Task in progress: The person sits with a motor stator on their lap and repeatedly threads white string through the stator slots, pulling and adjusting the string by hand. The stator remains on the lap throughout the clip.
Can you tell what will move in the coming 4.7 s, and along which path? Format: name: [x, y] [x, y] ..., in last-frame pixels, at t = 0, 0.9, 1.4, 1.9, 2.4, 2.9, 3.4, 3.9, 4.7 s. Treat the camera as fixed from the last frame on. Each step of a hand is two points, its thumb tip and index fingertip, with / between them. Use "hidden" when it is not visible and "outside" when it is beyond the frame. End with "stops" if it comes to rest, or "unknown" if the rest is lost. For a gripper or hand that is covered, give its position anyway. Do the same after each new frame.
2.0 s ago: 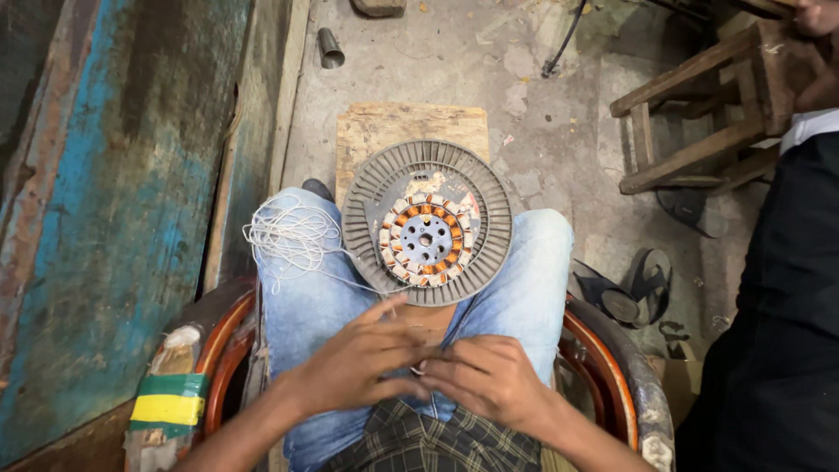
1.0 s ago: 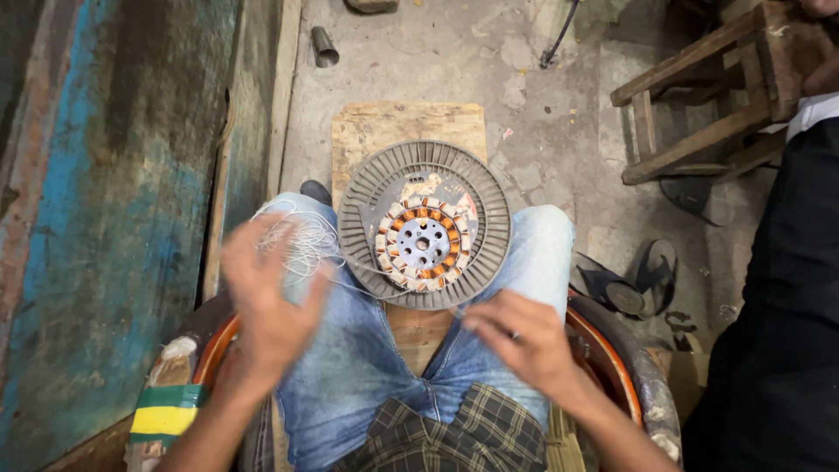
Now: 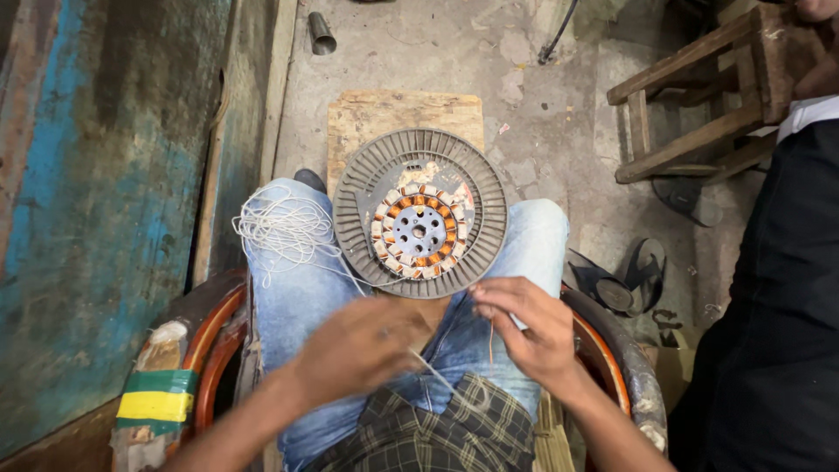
left hand: [426, 366]/[432, 337] [412, 322]/[411, 299] [412, 289]/[406, 287] [414, 271]/[409, 267] [401, 260]/[397, 253] [404, 263]/[395, 258] stops
right hand: [484, 304]/[478, 291] [424, 350]/[419, 305] [462, 304]/[468, 294] [454, 258]/[463, 253] [446, 251]/[458, 248] [442, 248]/[456, 250] [442, 247]/[454, 249] [439, 248]/[451, 249] [450, 235]/[457, 232]

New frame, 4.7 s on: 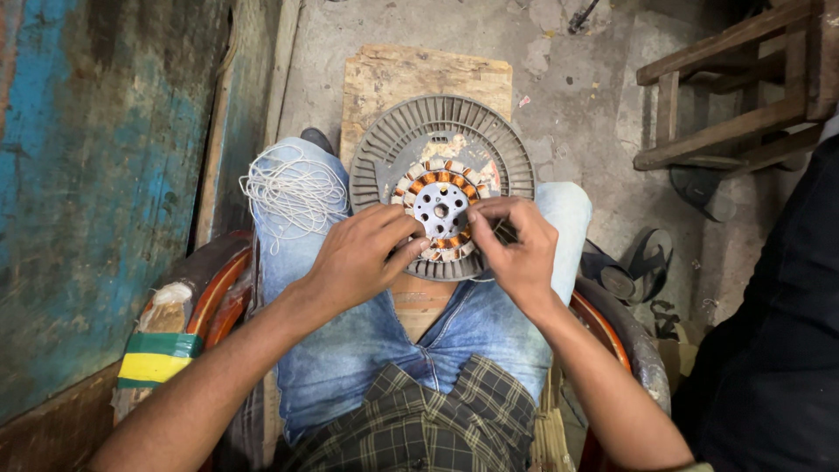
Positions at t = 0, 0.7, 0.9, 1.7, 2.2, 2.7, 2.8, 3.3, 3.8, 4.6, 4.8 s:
left hand: [424, 248]/[413, 237] [430, 265]/[430, 245] [427, 266]/[428, 246] [430, 265]/[426, 245] [430, 266]/[428, 244] [429, 266]/[432, 245] [428, 269]/[435, 251] [440, 278]/[430, 266] [437, 403]/[439, 399] [409, 279]/[423, 277] [430, 307]/[424, 302]
right hand: [474, 216]/[482, 214] [478, 206]/[485, 209] [479, 207]/[489, 210] [469, 227]/[479, 227] [475, 213]/[480, 209] [465, 215]/[471, 210] [464, 218]/[469, 213] [451, 279]/[451, 260] [446, 349]/[453, 327] [437, 449]/[429, 441] outside

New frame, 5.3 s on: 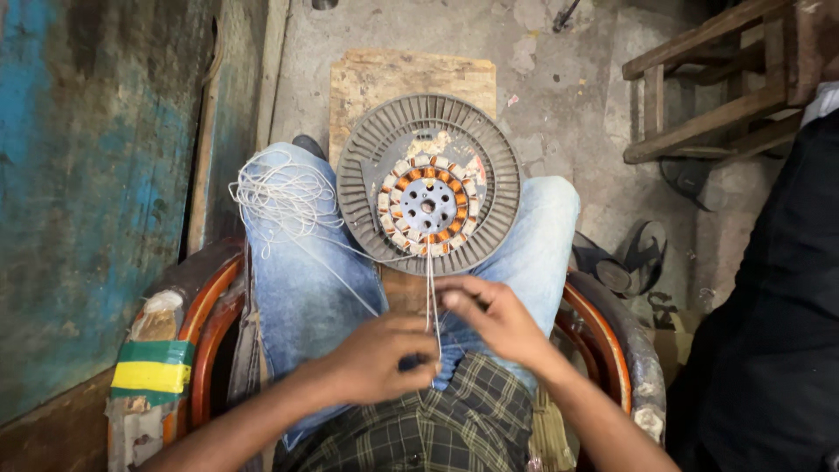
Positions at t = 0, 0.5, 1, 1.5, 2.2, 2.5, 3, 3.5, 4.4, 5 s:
white string: [287, 199] [287, 202] [290, 198] [292, 197] [289, 201] [290, 199] [291, 198] [292, 203] [426, 277] [428, 282]
left hand: [434, 372]/[427, 365] [420, 304]/[416, 303] [452, 404]/[445, 396] [446, 421]/[446, 423] [443, 435]/[443, 431] [413, 298]/[440, 314] [425, 324]/[445, 314] [444, 412]/[442, 406] [413, 305]/[440, 321] [421, 312]/[444, 328]
right hand: [449, 303]/[438, 293] [440, 454]/[437, 449] [452, 322]/[437, 315] [443, 312]/[427, 308] [453, 312]/[433, 312] [437, 427]/[427, 426] [446, 391]/[433, 393] [454, 314]/[435, 313] [445, 418]/[439, 419] [444, 418]/[445, 427]

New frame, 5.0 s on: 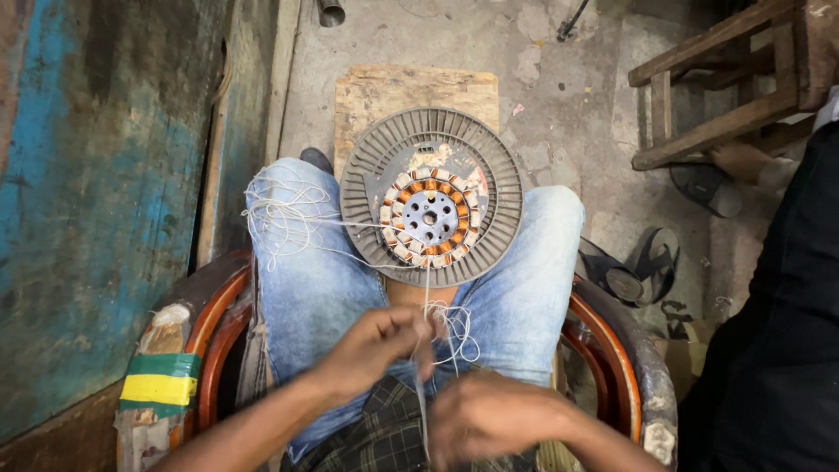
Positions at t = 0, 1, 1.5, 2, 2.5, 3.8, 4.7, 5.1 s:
white string: [427, 295] [436, 314] [442, 324] [456, 329] [443, 354] [438, 352] [449, 332] [445, 324]
left hand: [421, 325]/[444, 341] [448, 384]/[454, 391] [447, 412]/[448, 414] [417, 315]/[438, 324] [403, 331]/[425, 340] [438, 429]/[435, 427] [432, 313]/[446, 317] [440, 461]/[437, 463]
right hand: [445, 433]/[446, 442] [458, 355]/[444, 353] [458, 304]/[439, 311] outside [808, 5]/outside [460, 310]/[439, 301] [432, 398]/[410, 396] [450, 306]/[428, 297]

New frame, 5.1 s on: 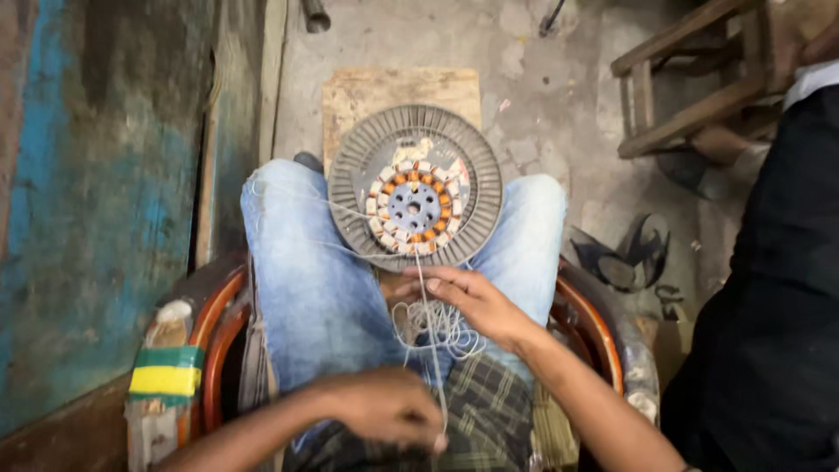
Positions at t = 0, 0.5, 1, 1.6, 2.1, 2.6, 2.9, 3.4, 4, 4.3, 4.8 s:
white string: [434, 328] [432, 310] [449, 330] [436, 338] [437, 344] [449, 324] [433, 344] [435, 348] [409, 329] [411, 335] [415, 346]
left hand: [434, 459]/[432, 463] [420, 359]/[435, 378] [410, 308]/[435, 318] [431, 392]/[428, 391] [441, 443]/[437, 447] [420, 322]/[435, 331] [410, 334]/[402, 348] [414, 342]/[410, 326] [393, 275]/[408, 254] [399, 275]/[407, 241] [394, 271]/[411, 245]
right hand: [438, 310]/[416, 303] [429, 370]/[422, 374] [450, 468]/[440, 464] [462, 292]/[439, 291] [434, 328]/[418, 333] [422, 400]/[410, 403] [427, 324]/[420, 307] [420, 310]/[408, 305] [411, 349]/[400, 335] [427, 344]/[405, 331] [395, 310]/[392, 327]

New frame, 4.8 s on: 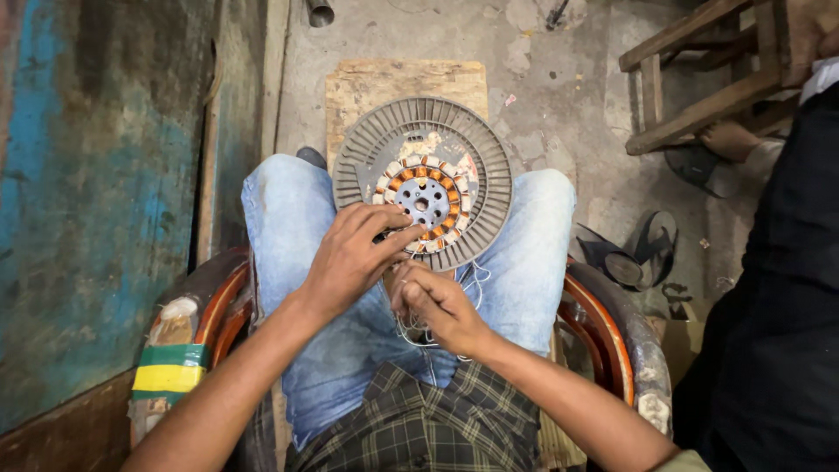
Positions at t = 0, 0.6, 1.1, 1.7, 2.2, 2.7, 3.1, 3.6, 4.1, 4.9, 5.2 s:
white string: [419, 330] [418, 335] [440, 327] [468, 281] [430, 293] [441, 317] [427, 301] [439, 312] [443, 313] [441, 314] [432, 303]
left hand: [399, 254]/[417, 227] [402, 259]/[419, 235] [396, 258]/[410, 239] [408, 299]/[430, 264] [401, 319]/[407, 300] [351, 284]/[363, 286] [376, 323]/[387, 266] [242, 187]/[203, 167] [213, 184]/[240, 193] [298, 206]/[250, 164] [393, 328]/[401, 312]
right hand: [400, 294]/[396, 311] [410, 308]/[408, 320] [441, 283]/[430, 305] [394, 355]/[398, 348] [422, 344]/[423, 342] [469, 295]/[460, 294] [431, 349]/[428, 339] [499, 268]/[495, 264] [501, 268]/[499, 260] [489, 277]/[484, 270] [450, 329]/[440, 318]

